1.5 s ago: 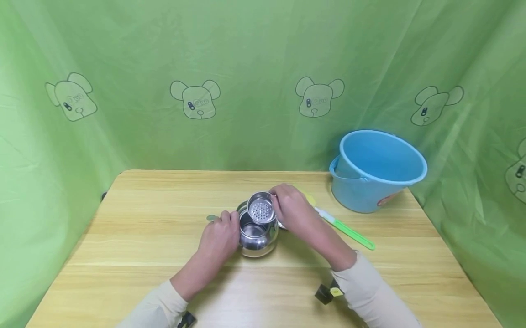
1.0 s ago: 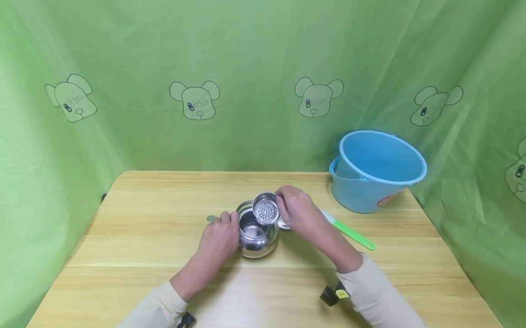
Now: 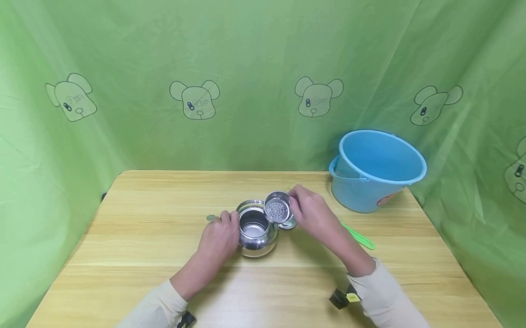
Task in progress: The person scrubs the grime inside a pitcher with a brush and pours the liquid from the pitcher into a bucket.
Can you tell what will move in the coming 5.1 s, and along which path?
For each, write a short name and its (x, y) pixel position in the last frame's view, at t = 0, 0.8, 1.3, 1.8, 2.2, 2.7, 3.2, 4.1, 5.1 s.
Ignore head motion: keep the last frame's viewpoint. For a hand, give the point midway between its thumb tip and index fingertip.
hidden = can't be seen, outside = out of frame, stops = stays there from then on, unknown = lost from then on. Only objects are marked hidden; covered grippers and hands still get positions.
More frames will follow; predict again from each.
round metal strainer: (278, 208) (290, 211) (295, 217) (297, 224) (298, 229) (299, 233) stops
right hand: (303, 197) (314, 202) (318, 207) (319, 215) (320, 218) (320, 223) (321, 224) (322, 225) (329, 221)

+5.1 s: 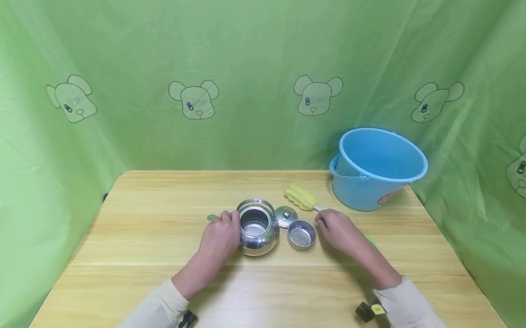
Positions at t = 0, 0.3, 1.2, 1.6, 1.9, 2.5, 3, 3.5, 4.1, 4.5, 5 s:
yellow sponge brush with green handle: (319, 209) (319, 209) (319, 209) (328, 215) (328, 215) (329, 217) (327, 216) (325, 214) (326, 208) stops
right hand: (329, 219) (334, 219) (345, 220) (348, 221) (349, 222) (348, 224) (345, 224) (345, 220) (345, 212) (344, 210) (341, 209)

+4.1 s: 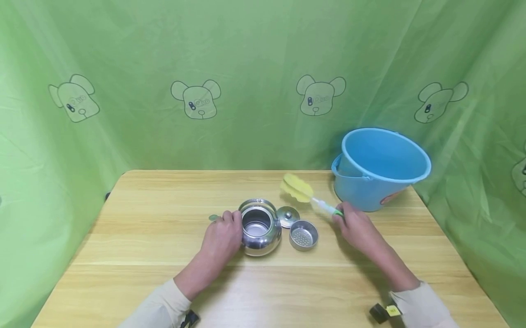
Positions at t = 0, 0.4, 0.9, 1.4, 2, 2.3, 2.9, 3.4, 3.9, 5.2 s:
yellow sponge brush with green handle: (329, 209) (329, 208) (326, 208) (322, 208) (314, 213) (312, 214) (310, 211) (301, 204) (289, 202) (271, 206)
right hand: (348, 213) (346, 211) (343, 210) (339, 210) (333, 214) (332, 215) (331, 207) (322, 200) (308, 197) (286, 204)

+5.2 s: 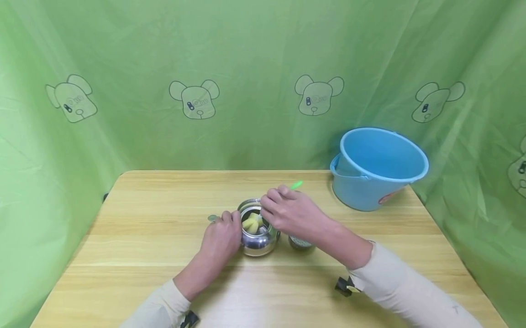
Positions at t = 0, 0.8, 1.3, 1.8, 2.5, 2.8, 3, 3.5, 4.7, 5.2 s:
yellow sponge brush with green handle: (270, 206) (267, 209) (262, 215) (261, 205) (265, 205) (265, 206) (266, 207) (266, 213) (260, 205) (264, 208)
right hand: (285, 204) (282, 207) (287, 213) (276, 206) (274, 210) (272, 209) (275, 206) (276, 210) (271, 208) (274, 207)

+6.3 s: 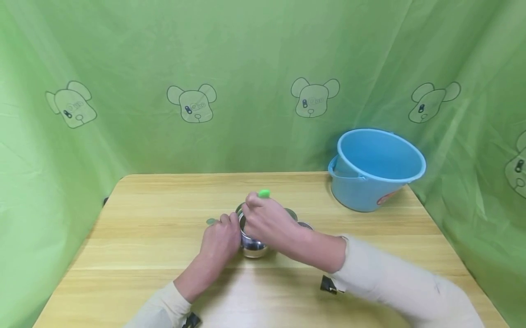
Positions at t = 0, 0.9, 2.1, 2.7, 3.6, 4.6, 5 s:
right hand: (276, 215) (276, 209) (265, 208) (274, 211) (273, 208) (275, 201) (277, 199)

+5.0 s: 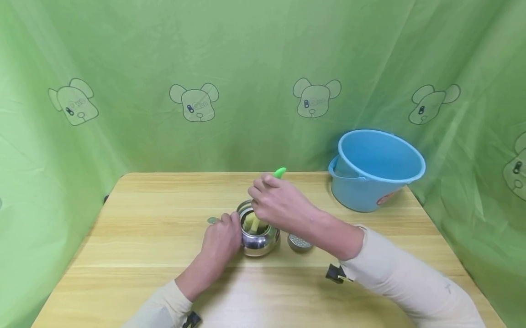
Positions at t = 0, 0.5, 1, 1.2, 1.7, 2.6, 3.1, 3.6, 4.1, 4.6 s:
yellow sponge brush with green handle: (264, 202) (268, 199) (270, 197) (272, 195) (279, 192) (291, 193) (298, 192) (304, 193) (308, 196) (312, 198)
right hand: (279, 198) (285, 195) (287, 192) (289, 192) (296, 189) (303, 190) (309, 190) (316, 190) (324, 192) (328, 196)

